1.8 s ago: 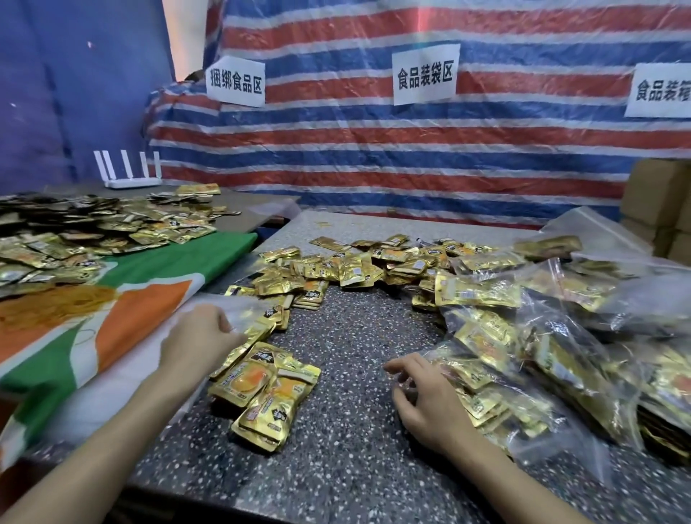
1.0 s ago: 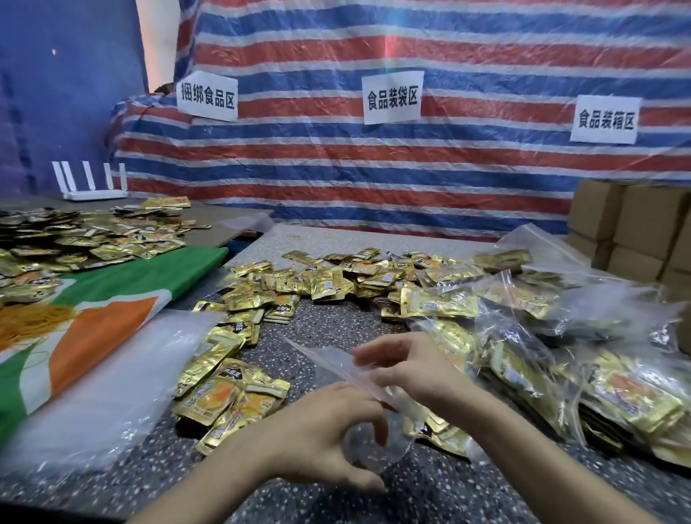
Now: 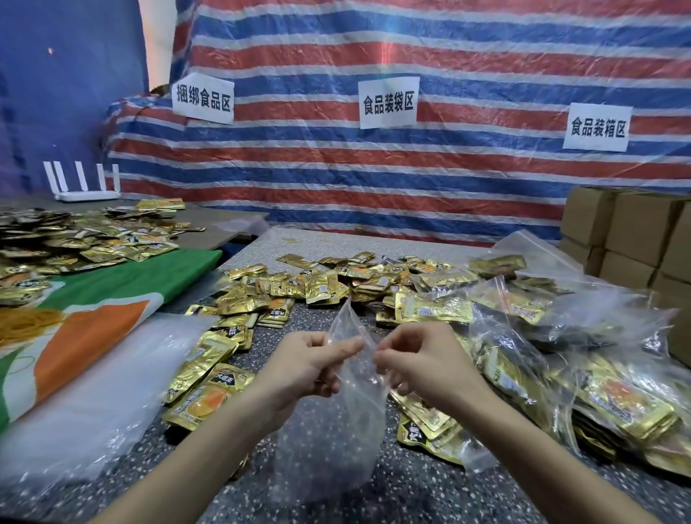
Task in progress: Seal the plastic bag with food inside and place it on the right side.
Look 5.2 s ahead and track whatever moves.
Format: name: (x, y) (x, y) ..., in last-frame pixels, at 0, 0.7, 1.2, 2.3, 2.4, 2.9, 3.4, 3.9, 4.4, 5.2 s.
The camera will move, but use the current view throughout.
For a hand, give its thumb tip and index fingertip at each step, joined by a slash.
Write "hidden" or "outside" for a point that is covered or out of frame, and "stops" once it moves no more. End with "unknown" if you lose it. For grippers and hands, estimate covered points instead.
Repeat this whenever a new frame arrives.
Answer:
transparent zip bag: (337, 416) (346, 373) (349, 370) (337, 394) (343, 398) (344, 403) (346, 407) (350, 413) (367, 391) (375, 403)
bundle of gold snack packets: (275, 313) (286, 305) (287, 310) (354, 363) (344, 398) (347, 406) (348, 412) (352, 413) (362, 407) (389, 423)
bundle of gold snack packets: (240, 462) (240, 462) (240, 462) (240, 462) (240, 462) (232, 438) (280, 351) (347, 313) (373, 419) (358, 436)
left hand: (365, 347)/(340, 362) (302, 320)/(290, 315) (295, 321)/(280, 318) (354, 353)/(363, 328) (357, 319)/(358, 306) (278, 429)/(248, 417) (296, 358)/(286, 339) (362, 336)/(348, 289) (340, 340)/(348, 295) (383, 336)/(355, 364)
right hand: (377, 361)/(377, 367) (392, 338)/(391, 337) (382, 345)/(383, 344) (368, 315)/(374, 323) (377, 313)/(384, 321) (378, 325)/(384, 331) (374, 327)/(379, 330) (375, 318)/(376, 321) (402, 297)/(395, 310) (383, 355)/(381, 357)

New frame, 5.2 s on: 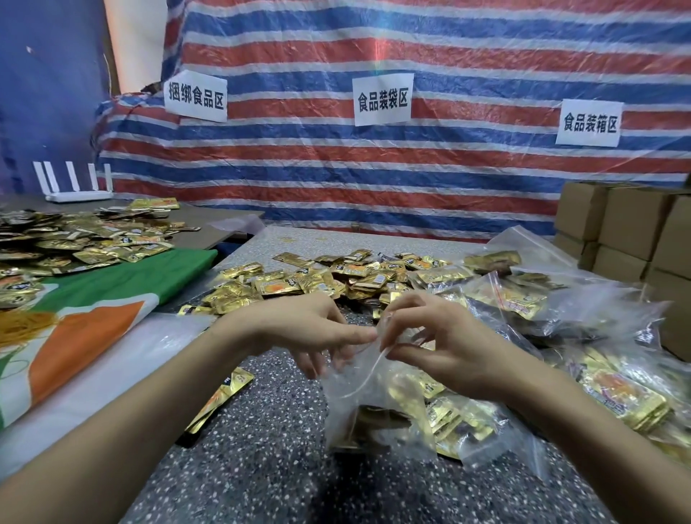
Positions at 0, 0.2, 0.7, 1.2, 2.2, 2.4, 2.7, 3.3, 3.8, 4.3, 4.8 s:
transparent zip bag: (373, 400) (375, 395) (366, 364) (379, 383) (382, 382) (376, 374) (378, 359) (377, 367) stops
bundle of gold snack packets: (387, 419) (389, 416) (391, 390) (382, 399) (384, 398) (385, 390) (399, 381) (406, 389) stops
bundle of gold snack packets: (356, 432) (356, 430) (336, 405) (347, 425) (351, 425) (348, 419) (341, 395) (351, 405) stops
left hand: (380, 333)/(352, 361) (353, 359)/(338, 365) (338, 262)/(323, 289) (346, 369)/(350, 341) (375, 382)/(360, 381) (342, 335)/(334, 340) (320, 292)/(324, 292) (330, 307)/(327, 304) (346, 315)/(344, 310) (352, 315)/(352, 315) (360, 314)/(358, 315)
right hand: (380, 352)/(378, 354) (392, 347)/(390, 348) (430, 322)/(427, 319) (432, 322)/(431, 315) (433, 323)/(438, 324) (437, 319)/(449, 323) (445, 306)/(447, 311) (423, 299)/(428, 286) (339, 309)/(346, 307) (351, 311)/(356, 313) (356, 312)/(357, 314)

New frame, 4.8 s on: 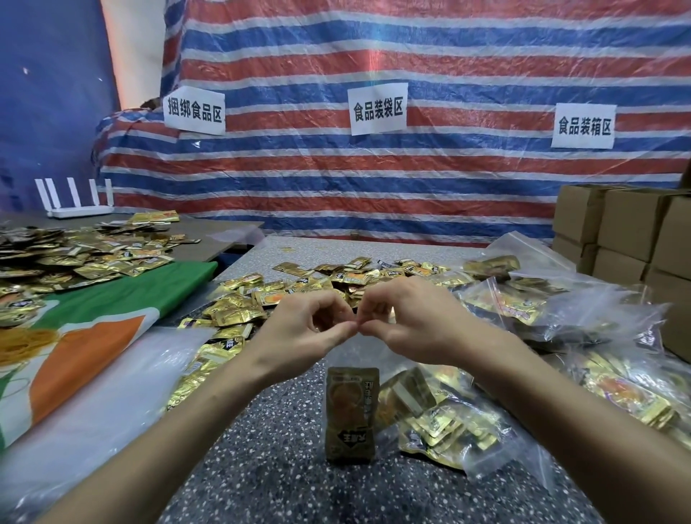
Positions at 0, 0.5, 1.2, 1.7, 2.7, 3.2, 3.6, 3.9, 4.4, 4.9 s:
bundle of gold snack packets: (404, 397) (409, 407) (403, 407) (404, 413) (405, 419) (405, 419) (405, 426) (405, 426) (402, 422) (395, 417)
bundle of gold snack packets: (351, 414) (354, 423) (348, 424) (348, 425) (351, 429) (352, 425) (350, 426) (353, 427) (348, 422) (341, 420)
left hand: (358, 325)/(356, 326) (362, 329)/(362, 332) (362, 328)/(359, 331) (363, 329)/(362, 331) (369, 347)/(367, 338) (353, 332)/(353, 341) (346, 327)/(356, 339) (355, 327)/(359, 334) (341, 317)/(348, 326) (327, 311)/(335, 320)
right hand: (354, 323)/(356, 325) (361, 322)/(363, 325) (377, 326)/(379, 331) (376, 329)/(379, 332) (382, 327)/(380, 332) (362, 324)/(360, 327) (359, 325)/(357, 329) (356, 323)/(357, 326) (378, 324)/(381, 328) (404, 321)/(408, 328)

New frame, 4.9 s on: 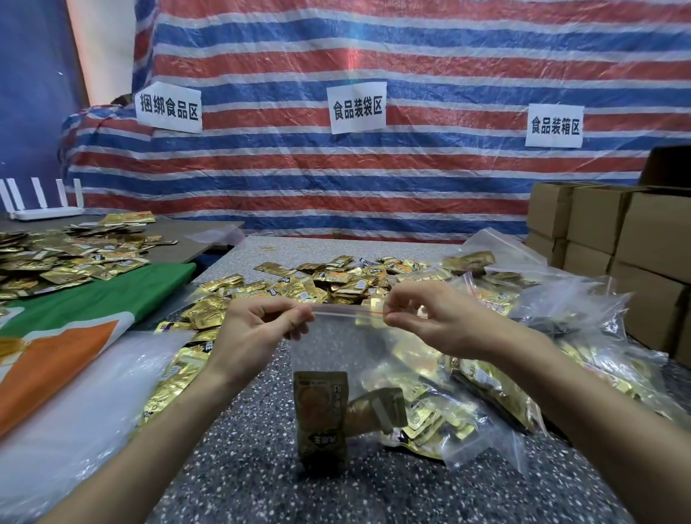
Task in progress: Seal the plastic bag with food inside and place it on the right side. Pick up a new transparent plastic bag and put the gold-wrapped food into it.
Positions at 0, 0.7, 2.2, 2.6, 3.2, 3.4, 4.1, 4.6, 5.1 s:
transparent zip bag: (348, 380) (360, 377) (384, 382) (396, 297) (457, 306) (471, 308) stops
bundle of gold snack packets: (375, 412) (366, 418) (365, 419) (408, 344) (464, 327) hidden hidden hidden hidden
bundle of gold snack packets: (321, 417) (315, 413) (323, 416) (373, 329) (420, 309) stops
transparent zip bag: hidden hidden hidden hidden hidden hidden (104, 406) (202, 336) (336, 355)
left hand: (306, 310)/(314, 318) (287, 308)/(297, 313) (317, 321)/(318, 318) (308, 285)/(301, 264) (337, 359)/(340, 350) (298, 372)/(300, 362) (141, 404)/(114, 416) (214, 364)/(210, 372) (287, 416)/(288, 418)
right hand: (382, 317)/(386, 324) (402, 320)/(416, 328) (365, 429)/(356, 398) (411, 309)/(406, 320) (444, 332)/(436, 312) (382, 343)/(377, 324) (351, 374)/(343, 368) (323, 341)/(324, 358) (376, 332)/(370, 338)

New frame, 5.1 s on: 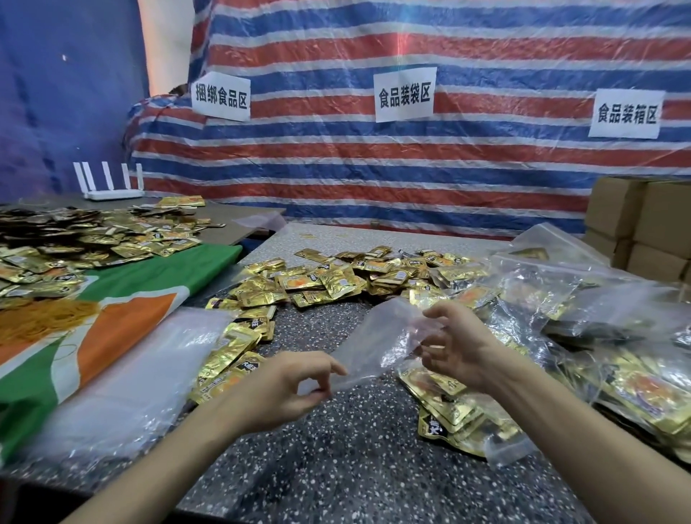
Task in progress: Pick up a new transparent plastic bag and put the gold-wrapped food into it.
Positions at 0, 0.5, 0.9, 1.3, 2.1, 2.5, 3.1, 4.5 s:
transparent zip bag: (380, 340) (362, 356) (370, 361) (373, 374) (359, 395) (382, 374) (388, 364) (364, 357)
bundle of gold and black snack packets: (227, 380) (227, 380) (227, 380) (244, 373) (361, 333) (349, 350) (363, 340) (361, 392)
bundle of gold snack packets: (226, 351) (226, 351) (226, 351) (226, 351) (226, 351) (226, 351) (226, 351) (245, 344)
left hand: (331, 394)/(333, 395) (370, 340)/(363, 358) (325, 330)/(324, 350) (271, 396)/(239, 365) (368, 313)/(358, 322) (356, 320)/(350, 338) (359, 328)/(362, 333) (235, 363)/(239, 356)
right hand: (420, 321)/(414, 326) (355, 379)/(371, 380) (416, 343)/(421, 349) (407, 350)/(415, 352) (419, 349)/(412, 350) (398, 337)/(403, 352) (380, 312)/(382, 339) (388, 298)/(387, 317)

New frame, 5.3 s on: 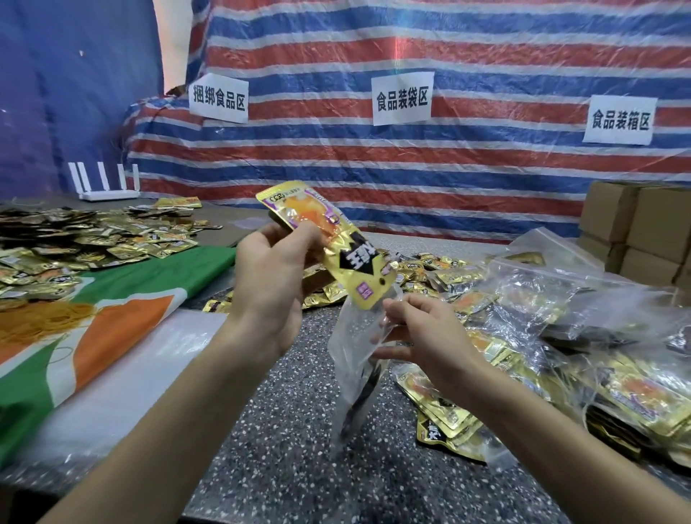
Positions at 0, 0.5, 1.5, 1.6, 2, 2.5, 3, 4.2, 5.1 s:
transparent zip bag: (358, 367) (372, 370) (365, 365) (361, 366) (339, 367) (343, 352) (370, 363) (376, 385) (370, 400)
bundle of gold and black snack packets: (362, 400) (370, 395) (368, 412) (360, 413) (349, 406) (335, 390) (358, 401) (356, 423) (355, 426)
bundle of gold snack packets: (327, 241) (368, 279) (371, 365) (358, 377) (336, 382) (363, 368) (392, 378) (404, 415) (403, 410)
left hand: (327, 237)/(321, 231) (371, 295)/(361, 290) (318, 315)/(343, 302) (321, 299)/(345, 280) (317, 300)/(341, 286) (340, 269)/(335, 271) (347, 383)/(349, 327) (320, 308)/(322, 314) (339, 323)/(342, 328)
right hand: (385, 304)/(384, 321) (393, 296)/(389, 311) (401, 293)/(403, 322) (408, 288)/(412, 331) (384, 347)/(372, 311) (371, 325)/(369, 329) (414, 310)/(406, 320) (447, 302)/(434, 310) (337, 316)/(336, 324)

